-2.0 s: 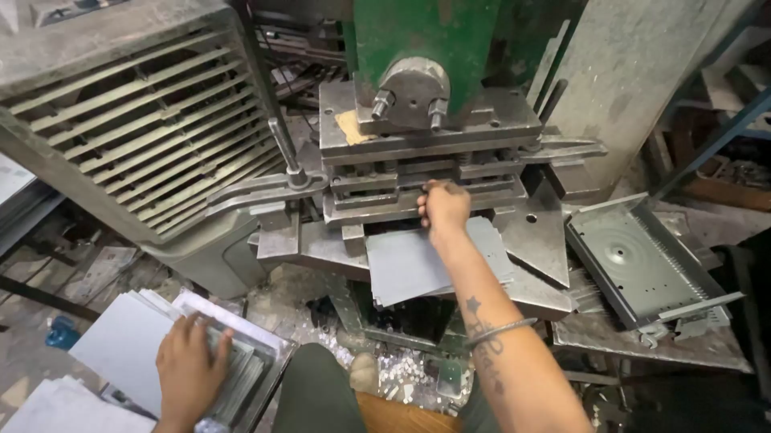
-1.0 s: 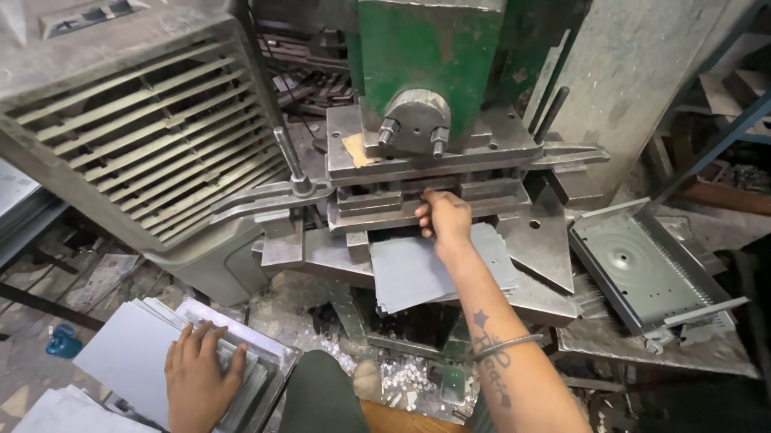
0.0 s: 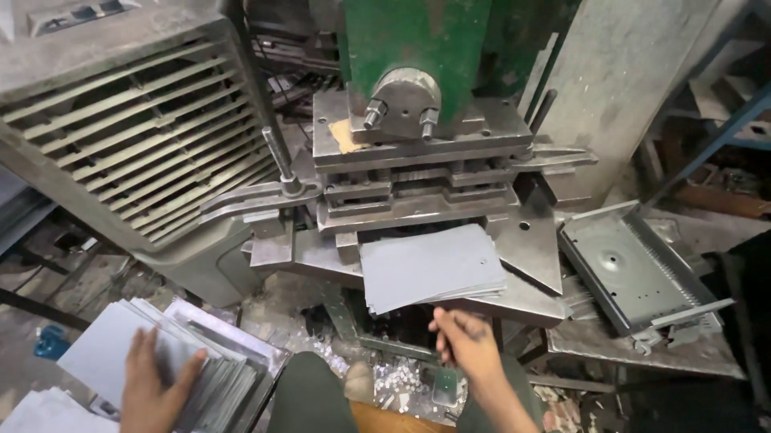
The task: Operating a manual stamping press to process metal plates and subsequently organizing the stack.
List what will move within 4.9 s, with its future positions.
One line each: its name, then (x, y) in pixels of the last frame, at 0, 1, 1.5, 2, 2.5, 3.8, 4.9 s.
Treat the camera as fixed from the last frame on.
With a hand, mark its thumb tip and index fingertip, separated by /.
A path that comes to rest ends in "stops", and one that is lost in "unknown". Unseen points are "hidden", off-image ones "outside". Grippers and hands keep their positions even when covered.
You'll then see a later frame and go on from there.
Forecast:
grey rectangular metal plate: (127, 357) (379, 242) (397, 191) (410, 181) (415, 179) (434, 253) (419, 269)
grey rectangular metal plate: hidden (119, 354) (119, 354) (119, 354) (119, 354) (119, 354) (92, 380)
left hand: (200, 359)/(151, 334) (313, 259)/(328, 254) (322, 257)/(343, 253) (216, 334)/(177, 322) (220, 331)/(187, 320) (225, 332)/(191, 320) (215, 391)/(165, 373)
right hand: (438, 313)/(433, 327) (407, 290)/(396, 278) (412, 197)/(407, 197) (422, 187)/(412, 186) (420, 186)/(412, 188) (439, 278)/(433, 281) (419, 331)/(409, 346)

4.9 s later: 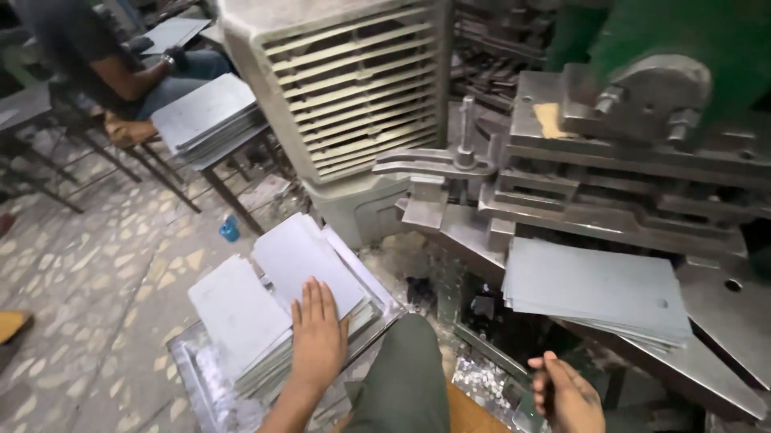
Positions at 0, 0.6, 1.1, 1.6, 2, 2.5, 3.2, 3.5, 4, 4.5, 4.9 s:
grey rectangular metal plate: (306, 267) (479, 250) (614, 214) (625, 206) (628, 202) (625, 205) (617, 237) (614, 251) (594, 292) stops
grey rectangular metal plate: hidden (318, 266) (318, 266) (318, 266) (318, 266) (318, 266) (318, 266) (318, 266) (315, 279) (445, 249) (647, 233)
left hand: (349, 318)/(321, 286) (400, 254)/(411, 250) (522, 211)/(535, 218) (341, 256)/(348, 257) (351, 285)/(352, 280) (349, 283)/(349, 281) (350, 285)/(351, 281) (353, 282)/(353, 276) (349, 349)/(329, 314) (351, 253)/(352, 244) (531, 211)/(519, 216)
right hand: (550, 356)/(533, 365) (531, 345)/(516, 333) (589, 232)/(579, 232) (599, 210)/(589, 207) (621, 209)/(606, 211) (624, 210)/(607, 210) (621, 207)/(617, 204) (610, 282)/(603, 285) (584, 331)/(571, 358) (561, 343)/(544, 360) (605, 259)/(591, 263)

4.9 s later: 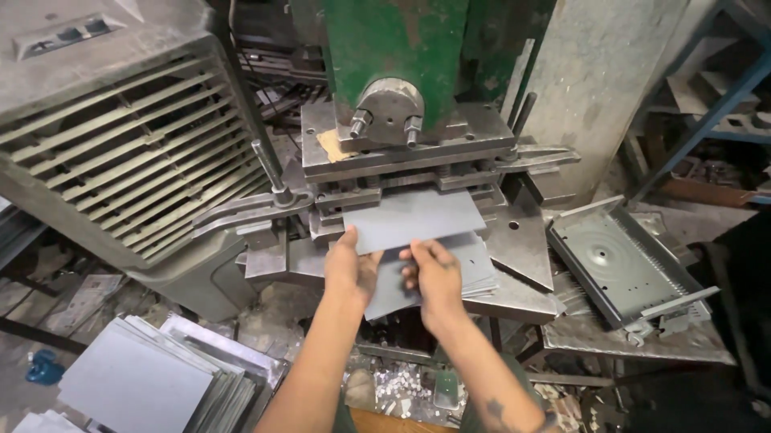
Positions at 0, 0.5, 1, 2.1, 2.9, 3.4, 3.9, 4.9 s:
grey rectangular metal plate: (413, 218) (407, 194) (403, 194) (393, 198) (419, 277) stops
grey rectangular metal plate: (135, 378) (135, 378) (135, 378) (135, 378) (148, 387) (395, 252) (408, 199) (409, 194)
left hand: (349, 223)/(347, 229) (213, 322)/(225, 313) (198, 364)/(176, 350) (194, 365)/(173, 353) (173, 421)/(174, 392) (331, 266)/(340, 261) (305, 267)/(328, 262) (206, 363)/(192, 355)
right hand: (417, 242)/(408, 249) (398, 203)/(389, 201) (411, 198)/(405, 201) (411, 201)/(405, 201) (417, 324)/(412, 345) (410, 290)/(402, 287) (396, 207)/(389, 207) (417, 196)/(405, 204)

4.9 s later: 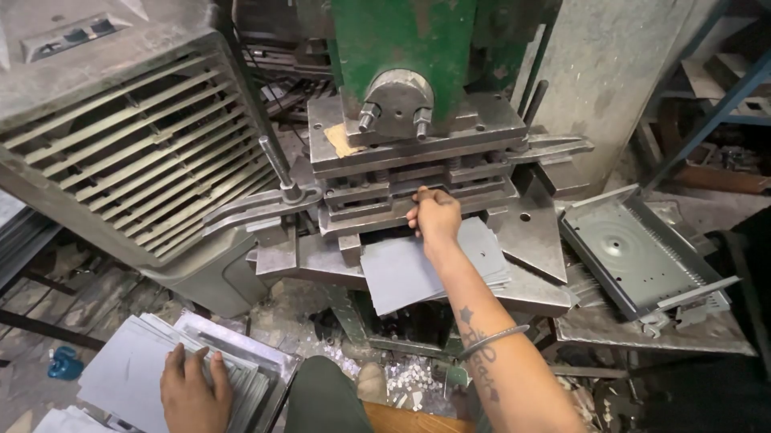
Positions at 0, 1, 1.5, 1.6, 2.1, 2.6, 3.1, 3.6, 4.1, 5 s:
grey rectangular metal plate: (418, 188) (428, 214) (430, 265) (428, 265) (429, 265) (429, 265) (429, 265) (429, 265) (429, 265) hidden
grey rectangular metal plate: (142, 373) (142, 373) (144, 379) (145, 380) (147, 328) (430, 213) (410, 189) (415, 188) (413, 187) (432, 262)
grey rectangular metal plate: hidden hidden hidden hidden (138, 386) (138, 386) (138, 386) (138, 386) (138, 386) (144, 369)
left hand: (218, 360)/(203, 352) (216, 360)/(202, 352) (243, 417)/(188, 393) (215, 424)/(192, 399) (65, 381)/(77, 389) (360, 218)/(365, 221) (236, 317)/(244, 309) (211, 352)/(197, 343) (211, 353)/(199, 345) (184, 359)/(164, 350)
right hand: (425, 189)/(413, 198) (433, 236)/(429, 242) (444, 290)/(437, 312) (439, 296)/(432, 316) (422, 318)/(412, 336) (430, 238)/(421, 240) (400, 197)/(393, 198) (417, 191)/(410, 198) (418, 190)/(408, 194) (436, 296)/(426, 298)

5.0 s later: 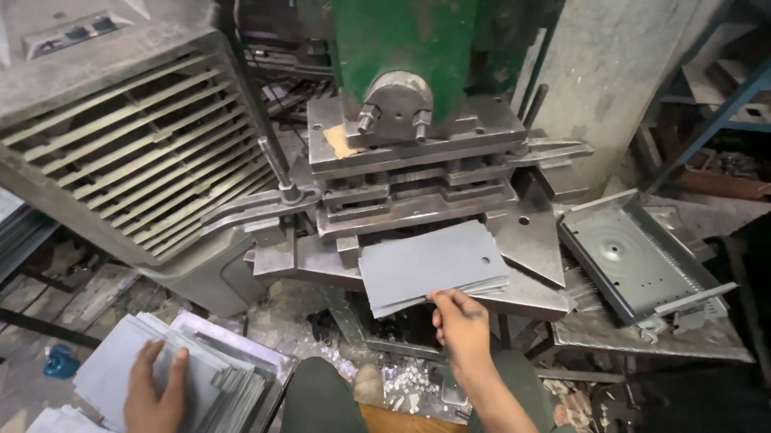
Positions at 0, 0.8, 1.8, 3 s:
grey rectangular metal plate: (142, 373) (298, 305) (414, 192) (411, 190)
left hand: (183, 358)/(163, 349) (228, 329)/(232, 323) (220, 323)/(223, 318) (221, 348)/(203, 344)
right hand: (436, 296)/(427, 299) (392, 321)/(378, 317) (401, 198)/(396, 205) (418, 192)/(410, 198)

